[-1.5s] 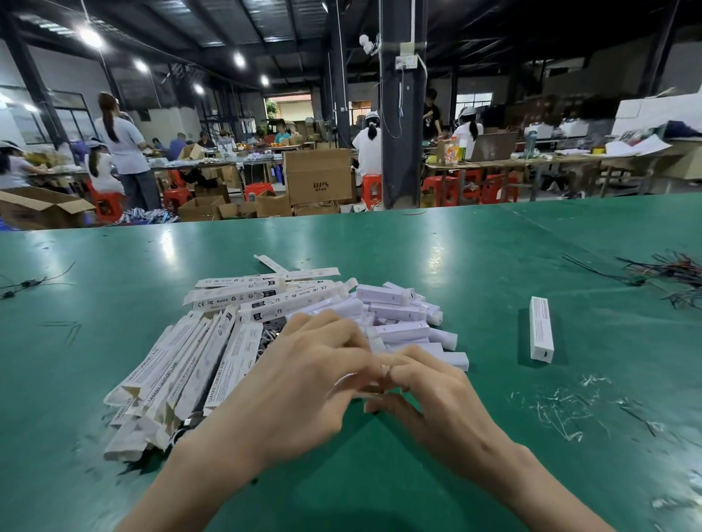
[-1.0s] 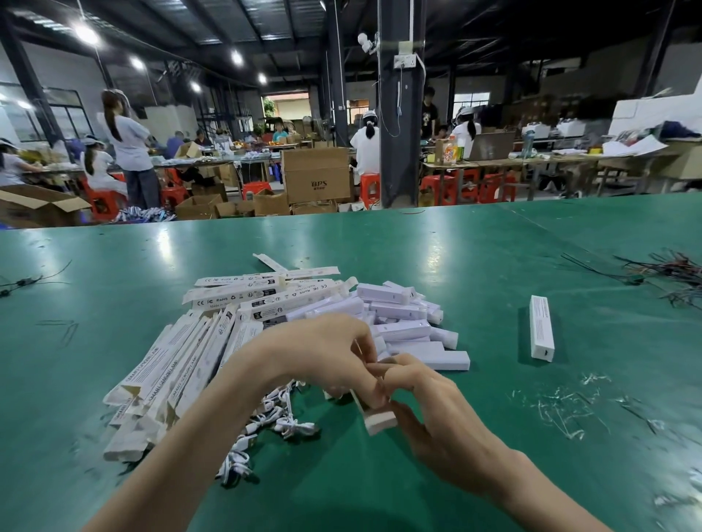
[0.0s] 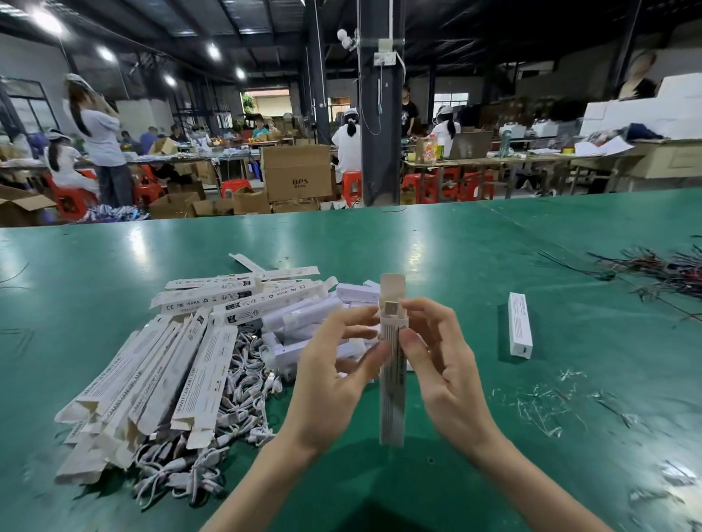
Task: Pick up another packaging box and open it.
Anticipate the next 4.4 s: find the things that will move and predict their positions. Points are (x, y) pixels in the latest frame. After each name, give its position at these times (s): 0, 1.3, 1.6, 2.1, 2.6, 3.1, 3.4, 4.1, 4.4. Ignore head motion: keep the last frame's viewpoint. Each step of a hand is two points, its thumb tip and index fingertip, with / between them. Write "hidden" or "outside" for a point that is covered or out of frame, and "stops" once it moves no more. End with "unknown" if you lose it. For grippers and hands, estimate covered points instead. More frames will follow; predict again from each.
long white printed packaging box: (393, 375) (387, 387) (387, 388) (389, 389) (388, 388) (387, 390) stops
left hand: (389, 341)/(380, 312) (384, 351)/(384, 315) (387, 354)/(389, 321) (387, 334)/(389, 334) (386, 333)/(386, 326) (382, 333)/(388, 327) (382, 337)/(386, 335) (380, 336)/(382, 332) (401, 362)/(380, 326)
right hand: (403, 332)/(400, 305) (400, 325)/(378, 325) (401, 328)/(393, 303) (394, 334)/(391, 314) (398, 329)/(388, 319) (395, 341)/(387, 335) (394, 341)/(394, 340) (394, 342)/(390, 339) (380, 334)/(380, 332)

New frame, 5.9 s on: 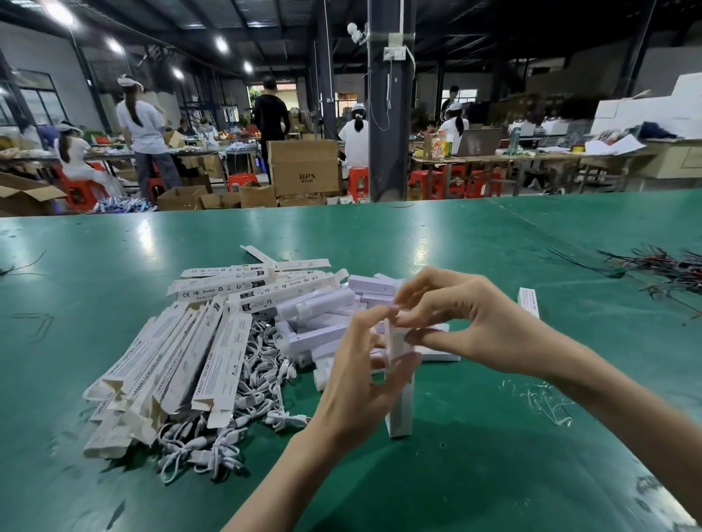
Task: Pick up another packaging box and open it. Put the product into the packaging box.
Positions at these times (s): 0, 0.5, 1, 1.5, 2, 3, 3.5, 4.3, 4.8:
long white printed packaging box: (400, 376) (372, 355) (412, 298) (500, 318) (511, 315) (517, 328) stops
long white printed packaging box: (288, 292) (288, 292) (288, 292) (288, 292) (292, 287) (404, 343) (423, 353) (428, 372) (419, 323)
left hand: (415, 348)/(401, 308) (369, 322)/(347, 296) (333, 309)/(320, 283) (319, 344)/(323, 335) (252, 294)/(254, 279) (397, 368)/(394, 352) (402, 373)/(409, 368) (419, 388)/(421, 361) (395, 355)/(367, 306)
right hand: (406, 340)/(395, 330) (379, 395)/(377, 350) (417, 317)/(427, 336) (504, 345)/(486, 323) (474, 337)/(473, 335) (392, 315)/(391, 296) (413, 321)/(380, 318) (407, 318)/(391, 303) (392, 349)/(400, 301)

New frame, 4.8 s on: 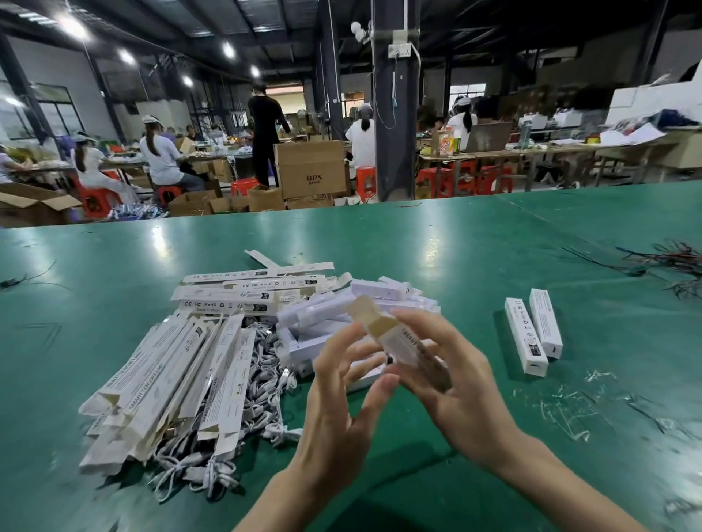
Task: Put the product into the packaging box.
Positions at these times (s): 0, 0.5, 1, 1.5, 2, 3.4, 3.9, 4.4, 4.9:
long white printed packaging box: (404, 346) (393, 351) (398, 360) (394, 359) (392, 361) (424, 332) (400, 366) (382, 377) (406, 365)
pale lavender bar-shaped lamp: (311, 349) (311, 349) (311, 349) (311, 349) (311, 349) (311, 349) (320, 348) (313, 302) (348, 344)
left hand: (391, 369)/(359, 318) (379, 360)/(372, 325) (373, 358)/(372, 364) (360, 345)/(367, 339) (360, 347)/(366, 339) (380, 382)/(380, 364) (303, 346)/(312, 322) (307, 315)/(299, 291) (340, 347)/(344, 330)
right hand: (389, 362)/(395, 311) (389, 359)/(374, 312) (400, 368)/(378, 339) (395, 364)/(377, 338) (388, 369)/(375, 346) (439, 311)/(455, 278) (380, 378)/(387, 346) (377, 383)/(377, 369) (388, 373)/(401, 333)

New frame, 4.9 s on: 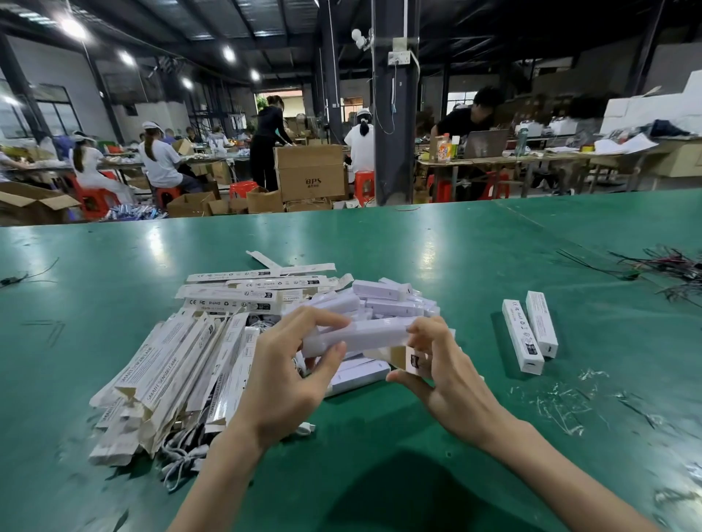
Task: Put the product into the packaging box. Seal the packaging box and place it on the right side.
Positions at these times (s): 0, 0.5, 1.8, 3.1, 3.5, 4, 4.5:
pale lavender bar-shaped lamp: (358, 336) (354, 337) (341, 333) (302, 338) (294, 347) stops
coiled white USB cable: hidden hidden hidden hidden hidden (269, 348) (361, 325)
left hand: (346, 342)/(351, 325) (346, 342)/(351, 324) (326, 337)/(332, 320) (301, 326)/(310, 315) (289, 362)/(285, 366) (282, 361)/(279, 367) (336, 327)/(348, 315)
right hand: (391, 369)/(405, 330) (392, 363)/(389, 320) (397, 366)/(381, 325) (388, 366)/(397, 312) (383, 374)/(396, 317) (379, 379)/(396, 320) (383, 372)/(402, 313)

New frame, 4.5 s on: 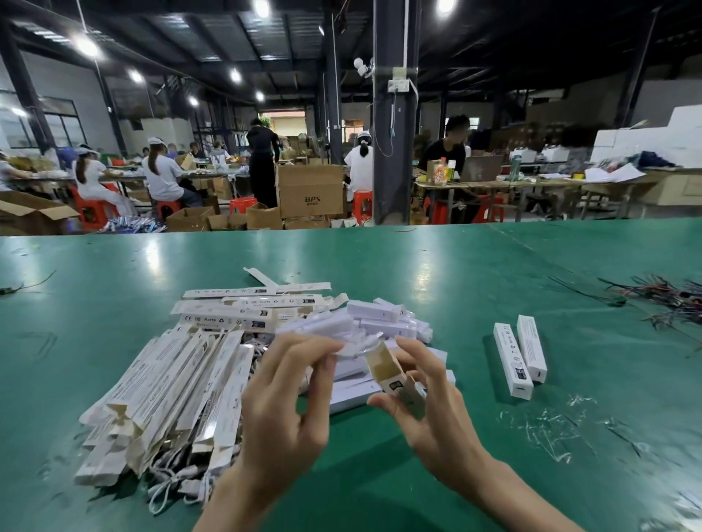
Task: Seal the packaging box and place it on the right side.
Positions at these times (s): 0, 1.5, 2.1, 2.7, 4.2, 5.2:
long white printed packaging box: (395, 378) (395, 387) (382, 396) (394, 388) (387, 359) (393, 379)
coiled white USB cable: (353, 348) (377, 379) (357, 379) (376, 381) stops
left hand: (329, 348)/(341, 337) (378, 383)/(383, 351) (373, 388)/(349, 362) (372, 379)/(381, 358) (378, 364)/(372, 346) (373, 371)/(375, 370)
right hand: (374, 394)/(393, 335) (373, 396)/(383, 349) (364, 407)/(362, 373) (375, 397)/(374, 373) (378, 371)/(375, 353) (372, 393)/(377, 353)

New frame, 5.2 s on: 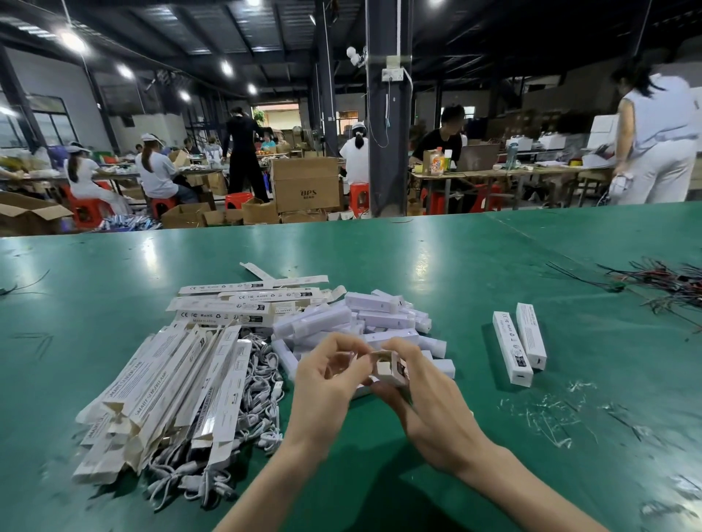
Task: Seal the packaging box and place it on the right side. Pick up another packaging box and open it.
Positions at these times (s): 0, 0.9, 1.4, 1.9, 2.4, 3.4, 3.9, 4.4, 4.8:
long white printed packaging box: (392, 370) (395, 368) (402, 370) (397, 371) (397, 376) (439, 397) (429, 389) (388, 359) (487, 322)
left hand: (372, 362)/(373, 361) (376, 362)/(367, 342) (386, 361)/(387, 346) (385, 359)/(389, 349) (386, 365)/(386, 359) (388, 381)/(397, 377) (383, 373)/(387, 362) (340, 348)/(346, 328) (280, 358)/(273, 341)
right hand: (372, 384)/(375, 344) (381, 377)/(384, 357) (378, 379)/(387, 346) (377, 382)/(382, 346) (377, 387)/(380, 354) (390, 384)/(384, 369) (387, 395)/(375, 337) (391, 373)/(399, 354) (507, 353)/(483, 319)

